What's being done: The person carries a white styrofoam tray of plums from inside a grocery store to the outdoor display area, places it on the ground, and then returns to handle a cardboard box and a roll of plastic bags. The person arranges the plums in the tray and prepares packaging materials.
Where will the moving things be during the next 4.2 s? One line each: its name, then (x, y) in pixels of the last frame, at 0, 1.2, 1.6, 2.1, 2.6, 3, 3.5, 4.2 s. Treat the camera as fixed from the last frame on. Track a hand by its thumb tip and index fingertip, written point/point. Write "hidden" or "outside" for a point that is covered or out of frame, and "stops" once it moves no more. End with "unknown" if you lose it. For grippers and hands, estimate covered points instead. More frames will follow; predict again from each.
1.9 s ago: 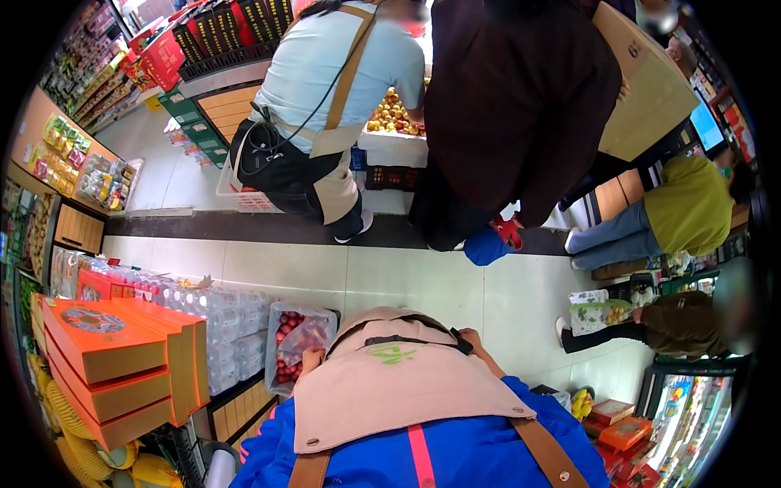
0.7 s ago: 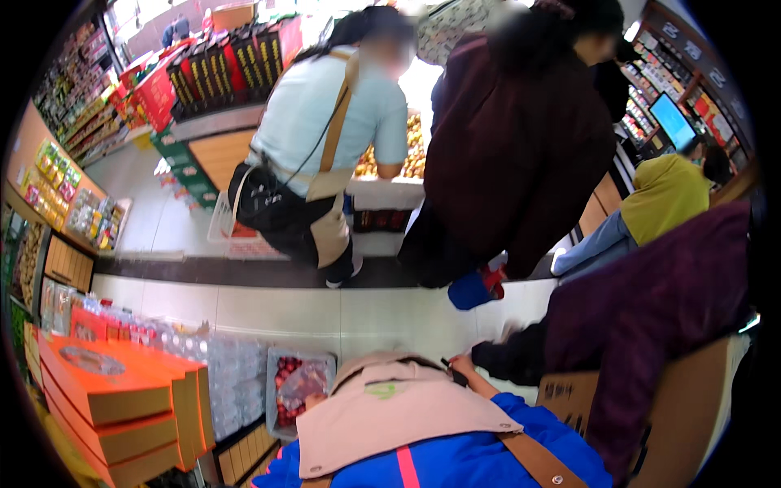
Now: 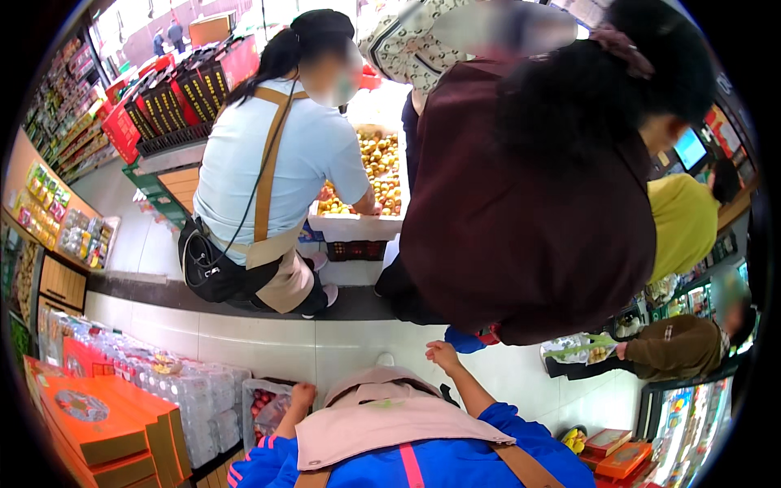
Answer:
white foam tray of small plums with price tag: (366, 181) (366, 181) (366, 181) (370, 123) (371, 125) (366, 131) (365, 123) (369, 123)
left hand: (314, 385)/(314, 389) (346, 199)/(346, 199) (359, 171)/(360, 175) (357, 154)/(358, 163) (369, 117)/(368, 118) (382, 125)/(381, 125) (380, 117)/(379, 118) (366, 124)/(366, 124)
right hand: (432, 349)/(426, 345) (407, 115)/(412, 114) (414, 113)/(416, 113) (397, 123)/(404, 124) (393, 124)/(395, 122) (392, 123)/(392, 122) (391, 121)/(392, 120) (390, 115)/(395, 111)

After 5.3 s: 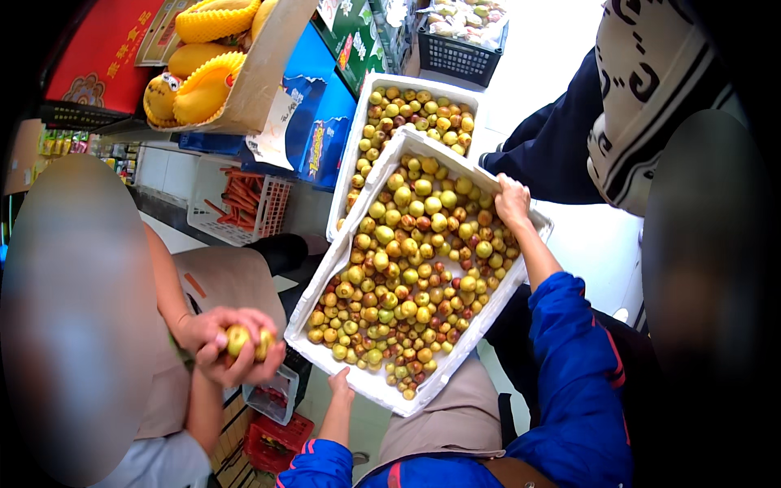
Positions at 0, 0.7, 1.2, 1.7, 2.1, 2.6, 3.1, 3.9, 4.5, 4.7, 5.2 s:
white foam tray of small plums with price tag: (412, 268) (378, 261) (358, 317) (340, 367) (256, 431) (217, 429) (229, 391) (226, 385) hidden hidden hidden
white foam tray of large plums with plastic bag: (409, 134) (409, 134) (409, 134) (409, 134) (409, 134) (409, 134) (409, 134) (409, 134) (413, 155) stops
left hand: (349, 365)/(344, 364) (353, 369)/(349, 369) (362, 366)/(364, 369) (338, 383)/(339, 385) (273, 421)/(275, 422) (252, 438)/(255, 441) (247, 435)/(247, 434) (292, 344)/(293, 340) (334, 177)/(329, 173) (347, 155)/(341, 154) (357, 136)/(355, 132)
right hand: (502, 193)/(499, 183) (486, 187)/(480, 177) (489, 190)/(486, 179) (466, 216)/(468, 202) (328, 338)/(331, 320) (251, 382)/(250, 376) (247, 374)/(245, 370) (397, 318)/(401, 310) (460, 168)/(473, 164) (457, 148)/(470, 147) (465, 136)/(472, 136)

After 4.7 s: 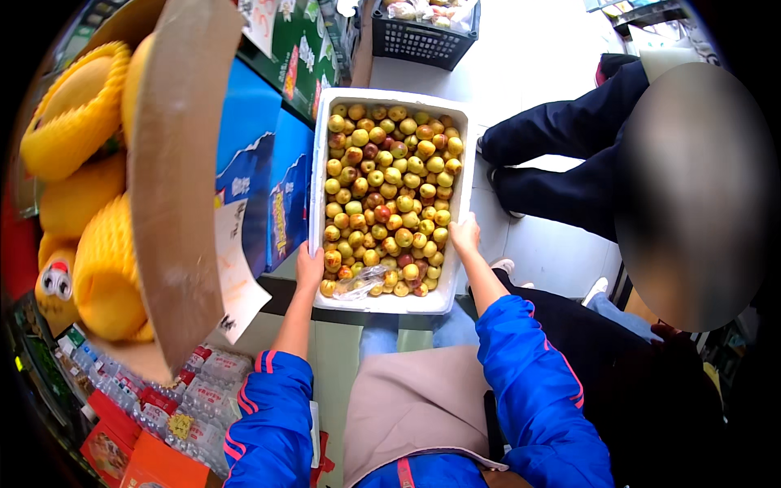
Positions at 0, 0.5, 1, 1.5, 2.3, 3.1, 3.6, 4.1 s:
white foam tray of large plums with plastic bag: (390, 200) (390, 195) (407, 207) (447, 225) (596, 165) (672, 126) (679, 57) hidden
left hand: (320, 249)/(311, 242) (326, 221)/(322, 211) (346, 244)/(337, 233) (344, 315)/(326, 278) (668, 420)/(666, 384) unknown
right hand: (452, 223)/(466, 216) (459, 202)/(467, 197) (496, 200)/(499, 194) (565, 259)/(565, 247) unknown

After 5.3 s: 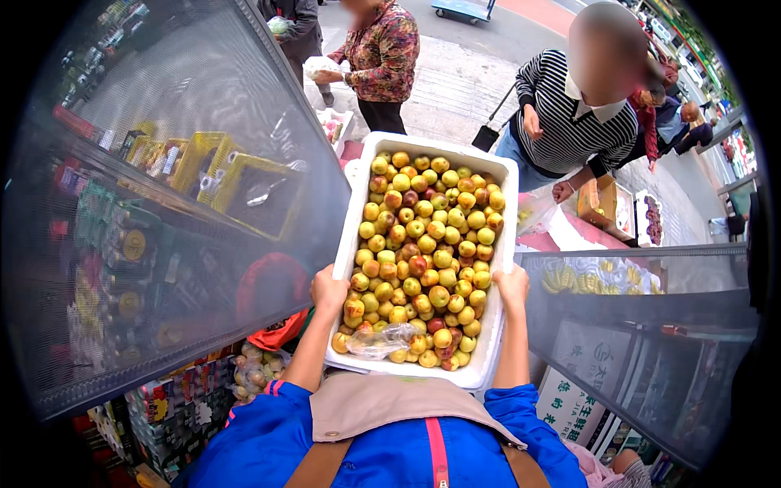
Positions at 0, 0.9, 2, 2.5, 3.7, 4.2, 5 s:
white foam tray of large plums with plastic bag: (421, 259) (490, 74) (499, 77) (499, 102) (558, 171) (574, 169) (596, 161)
left hand: (346, 283)/(342, 267) (451, 90)/(442, 89) (483, 104)/(473, 102) (511, 145)/(500, 145) (589, 193)/(587, 199) (603, 193)/(601, 196) (616, 183)/(615, 187)
right hand: (499, 275)/(502, 267) (521, 70)/(519, 72) (527, 69)/(524, 71) (514, 82)/(511, 84) (539, 137)/(532, 137) (559, 144)/(554, 144) (583, 136)/(578, 135)

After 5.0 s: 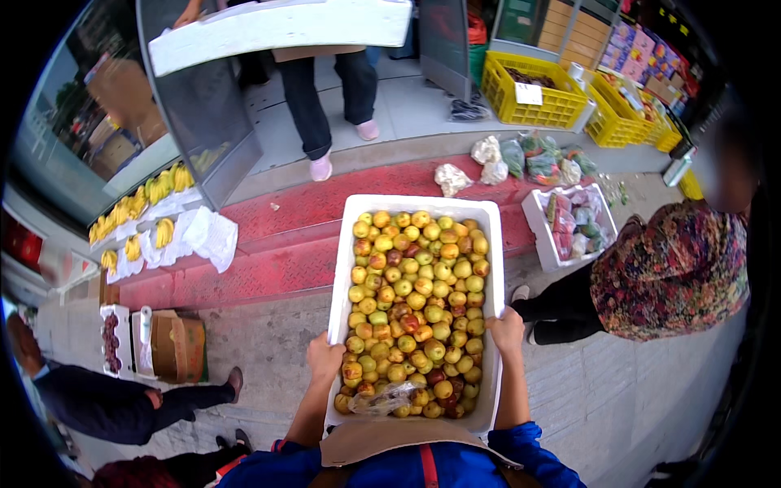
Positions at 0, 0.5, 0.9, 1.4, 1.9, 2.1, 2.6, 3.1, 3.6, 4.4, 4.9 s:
white foam tray of large plums with plastic bag: (415, 312) (439, 436) outside outside outside outside outside outside outside outside outside
left hand: (341, 344)/(336, 337) (385, 456)/(378, 445) outside outside outside outside outside outside outside outside outside
right hand: (491, 316)/(496, 312) (527, 387)/(530, 373) (498, 445)/(506, 432) outside outside outside outside outside outside outside outside

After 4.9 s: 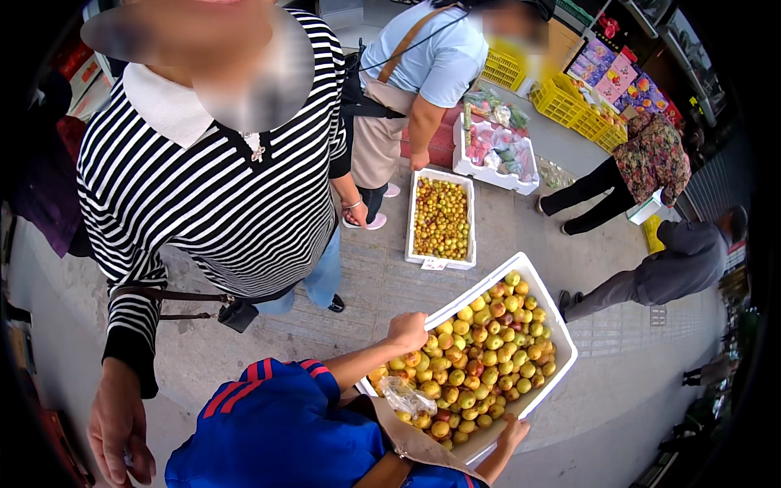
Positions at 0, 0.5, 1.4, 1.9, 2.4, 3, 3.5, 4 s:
white foam tray of large plums with plastic bag: (470, 361) (536, 336) (562, 313) (545, 259) (545, 218) (536, 239) (506, 233) (511, 236)
left hand: (422, 331)/(424, 326) (495, 309)/(495, 301) (522, 316)/(518, 304) (505, 269)/(499, 264) (519, 224)/(513, 221) (517, 247)/(513, 246) (489, 241)/(485, 238) (501, 277)/(493, 273)
right hand: (510, 417)/(513, 421) (572, 379)/(572, 380) (593, 328)/(594, 326) (577, 271)/(577, 271) (572, 235)/(571, 236) (557, 249)/(557, 250) (526, 245)/(526, 245) (554, 278)/(552, 271)

